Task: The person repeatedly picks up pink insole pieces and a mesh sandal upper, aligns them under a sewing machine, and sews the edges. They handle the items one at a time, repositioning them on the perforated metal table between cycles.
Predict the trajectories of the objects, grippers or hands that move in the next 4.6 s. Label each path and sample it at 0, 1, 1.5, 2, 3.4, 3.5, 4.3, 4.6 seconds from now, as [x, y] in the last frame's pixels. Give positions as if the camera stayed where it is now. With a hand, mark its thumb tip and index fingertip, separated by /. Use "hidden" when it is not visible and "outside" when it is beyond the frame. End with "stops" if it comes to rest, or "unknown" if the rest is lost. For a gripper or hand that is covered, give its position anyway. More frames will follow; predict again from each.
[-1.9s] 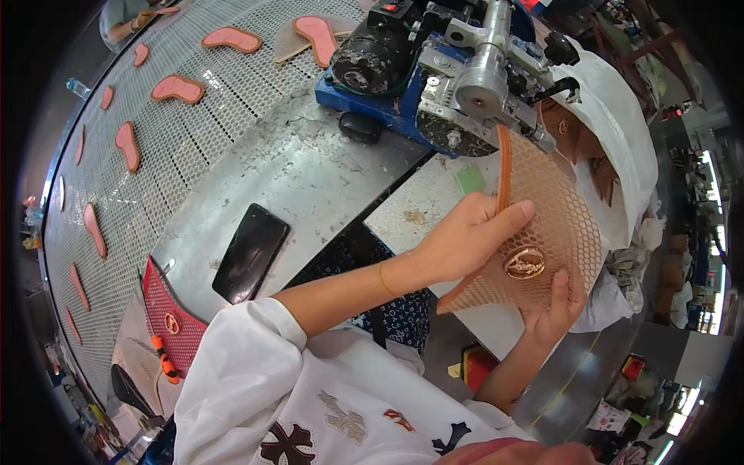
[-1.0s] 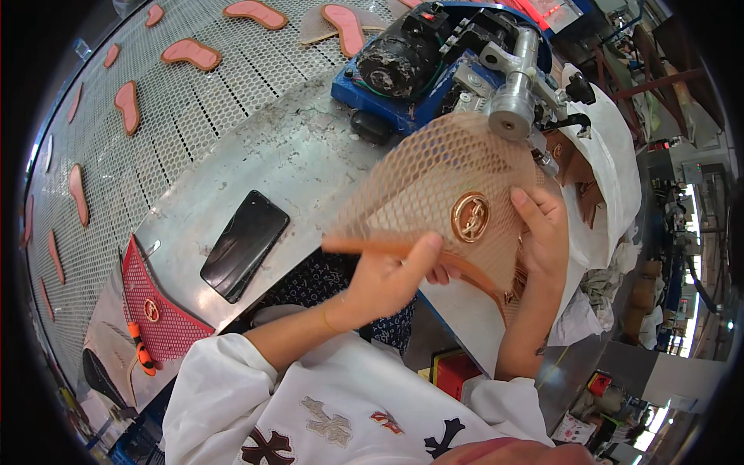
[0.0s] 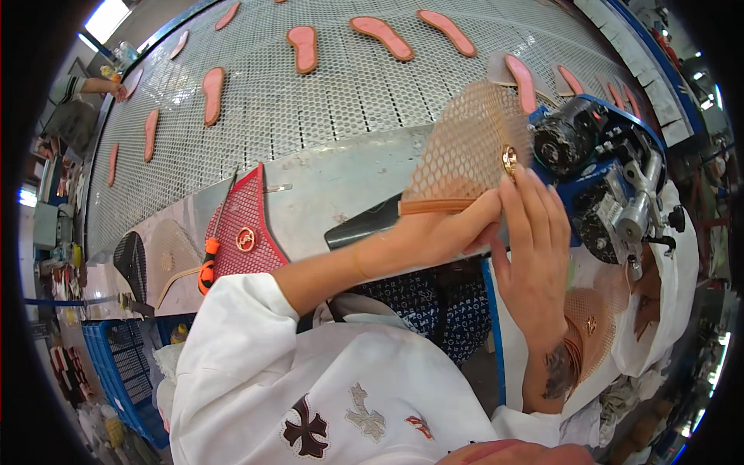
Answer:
tan mesh sandal upper with gold emblem: [477, 157] [445, 71] [445, 71] [445, 71] [433, 40] [431, 39] [439, 38] [439, 38]
pink insole with brown edge: [448, 31] [448, 31] [455, 30] [477, 32] [464, 26] [461, 25] [471, 57] [471, 57]
left hand: [502, 214]/[491, 230] [336, 98]/[328, 103] [343, 96]/[336, 100] [341, 93]/[334, 99] [341, 90]/[334, 97] [341, 90]/[334, 97] [343, 86]/[336, 89] [342, 88]/[338, 91]
right hand: [504, 230]/[499, 184] [467, 49]/[497, 35] [470, 46]/[487, 23] [470, 53]/[512, 43] [458, 47]/[489, 28] [459, 50]/[491, 30] [555, 342]/[585, 329] [567, 352]/[587, 336]

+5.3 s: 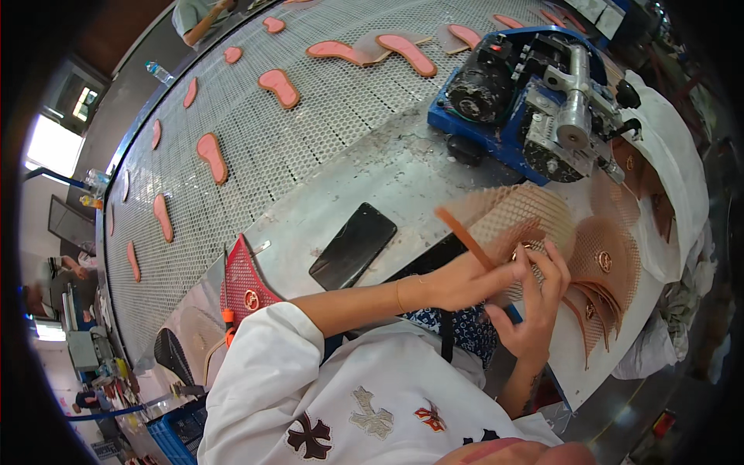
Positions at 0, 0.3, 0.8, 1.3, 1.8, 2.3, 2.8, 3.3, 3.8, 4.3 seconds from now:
tan mesh sandal upper with gold emblem: [514, 232] [562, 256] [604, 252] [560, 202] [549, 211] [503, 191] [214, 132] [337, 115] [327, 109] [343, 79]
pink insole with brown edge: [279, 87] [279, 87] [279, 87] [279, 87] [279, 87] [279, 87] [279, 87] [279, 87] [279, 87] [298, 80]
left hand: [516, 279]/[531, 256] [554, 261]/[563, 260] [601, 243]/[605, 249] [538, 189]/[551, 191] [552, 260]/[584, 280] [516, 229]/[561, 228] [248, 151]/[242, 128] [311, 133]/[308, 109] [256, 195]/[259, 172] [261, 198]/[263, 172]
right hand: [493, 301]/[526, 254] [583, 294]/[598, 270] [616, 293]/[621, 275] [597, 235]/[588, 220] [640, 263]/[625, 253] [587, 279]/[579, 273] [483, 270]/[478, 264] [484, 262]/[478, 259] [330, 144]/[332, 116] [305, 92]/[310, 70]

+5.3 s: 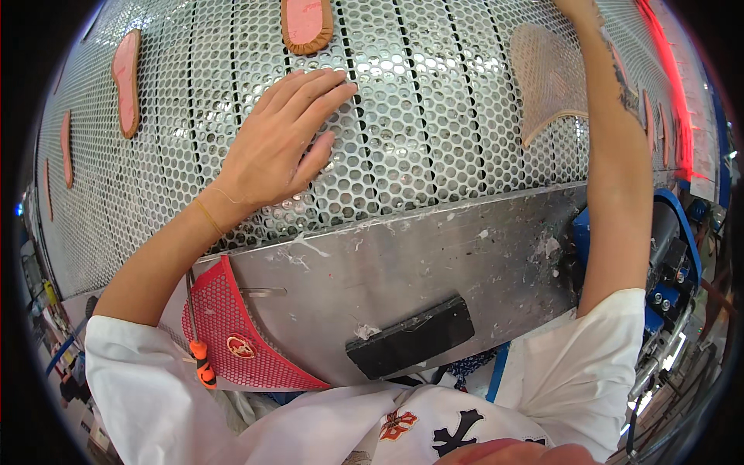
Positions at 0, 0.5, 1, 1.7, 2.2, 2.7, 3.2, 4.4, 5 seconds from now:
pink insole with brown edge: [576, 19] [570, 10] [563, 59] [602, 13] [572, 73] [583, 107] [583, 107] [540, 46] [596, 30]
left hand: [328, 133]/[354, 84] [343, 125]/[361, 78] [352, 114]/[373, 68] [353, 112]/[370, 67] [356, 111]/[371, 66] [351, 104]/[368, 60] [351, 101]/[367, 61] [371, 110]/[387, 67] [377, 110]/[392, 64]

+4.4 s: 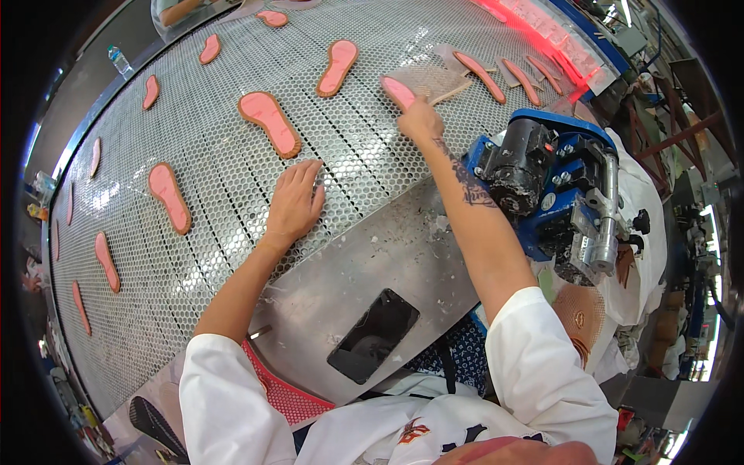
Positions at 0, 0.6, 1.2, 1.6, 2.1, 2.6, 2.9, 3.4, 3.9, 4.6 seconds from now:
tan mesh sandal upper with gold emblem: [578, 314] [578, 314] [578, 314] [577, 315] [593, 308] [561, 354] [558, 350] [579, 342] [592, 337] [573, 312]
pink insole with brown edge: [407, 102] [413, 72] [447, 113] stops
left hand: [321, 187]/[320, 161] [323, 185]/[321, 159] [322, 183]/[320, 158] [321, 180]/[319, 153] [397, 229]/[415, 186] [523, 400]/[550, 364] [550, 345]/[557, 334] [581, 333]/[561, 349] [596, 327]/[576, 346] [562, 303]/[559, 306]
right hand: [403, 119]/[425, 102] [419, 99]/[445, 65] [400, 252]/[384, 221] [547, 344]/[567, 320] [593, 342]/[602, 331] [532, 382]/[548, 370] [571, 362]/[593, 333] [573, 365]/[578, 344] [598, 352]/[591, 338] [594, 313]/[578, 314]

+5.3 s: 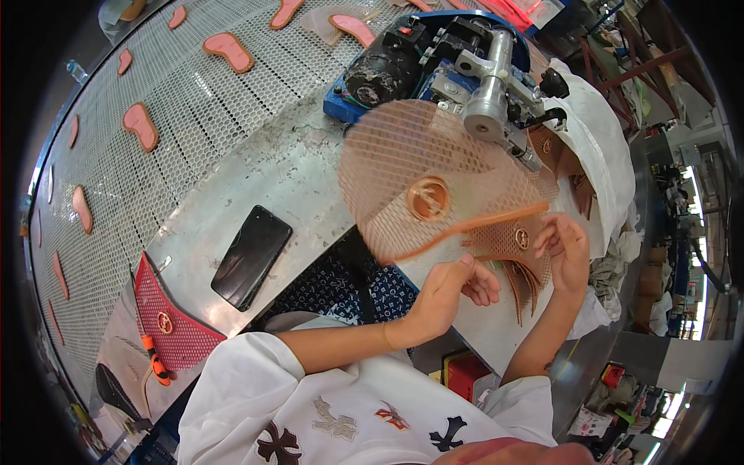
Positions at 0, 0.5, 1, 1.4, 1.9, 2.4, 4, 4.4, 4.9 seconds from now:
tan mesh sandal upper with gold emblem: [432, 180] [363, 130] [201, 185] [270, 215] [266, 198] [285, 190] [212, 86] [237, 55] [237, 55]
pink insole with brown edge: [229, 51] [229, 51] [229, 51] [229, 51] [229, 51] [229, 51] [229, 51] [260, 23] [208, 42]
left hand: [464, 252]/[491, 287] [376, 238]/[403, 259] [275, 284]/[283, 272] [286, 286]/[261, 230] [254, 217]/[268, 195] [258, 202]/[275, 171] [162, 172]/[159, 178] [168, 176]/[163, 183] [169, 172]/[166, 178]
right hand: [561, 218]/[540, 220] [429, 209]/[438, 181] [208, 263]/[212, 249] [291, 248]/[266, 215] [381, 270]/[418, 212] [396, 258]/[414, 218] [243, 105]/[239, 69] [267, 34]/[277, 11] [229, 44]/[228, 18]

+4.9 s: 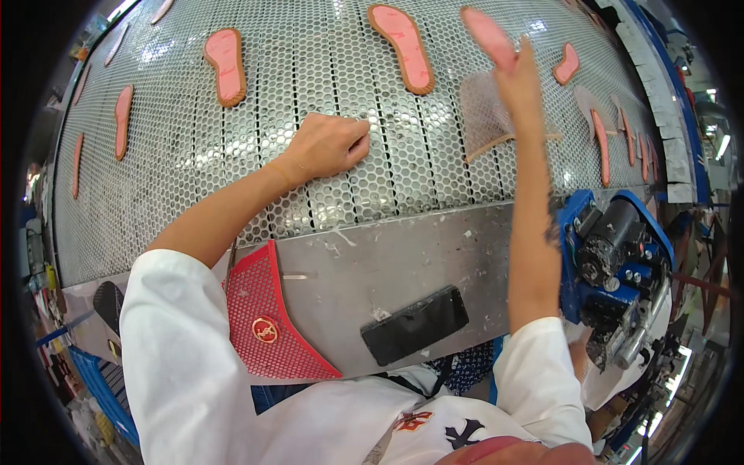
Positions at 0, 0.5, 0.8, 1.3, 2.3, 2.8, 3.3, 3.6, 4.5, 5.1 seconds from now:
tan mesh sandal upper with gold emblem: [565, 369] [565, 369] [565, 369] [565, 369] [565, 369] [565, 369] [565, 369] [565, 369] [555, 365] [539, 378]
pink insole with brown edge: [566, 63] [566, 63] [566, 63] [566, 63] hidden [377, 14] [301, 325] [213, 331] [192, 358] [192, 358]
pink insole with brown edge: [493, 41] [514, 77] [550, 59] [531, 108] [541, 115] stops
left hand: [364, 139]/[352, 140] [365, 137]/[352, 138] [366, 136]/[355, 136] [368, 131]/[355, 132] [385, 140]/[372, 140] [385, 122]/[378, 119] [284, 290]/[316, 260] [185, 318]/[198, 298] [236, 295]/[234, 261] [532, 379]/[539, 367]
right hand: [505, 62]/[522, 36] [513, 96]/[529, 77] [547, 89]/[565, 73] [528, 124]/[546, 108] [549, 41]/[553, 35] [430, 98]/[456, 64] [334, 334]/[368, 303] [337, 374]/[344, 342] [542, 383]/[560, 371] [503, 397]/[530, 387]

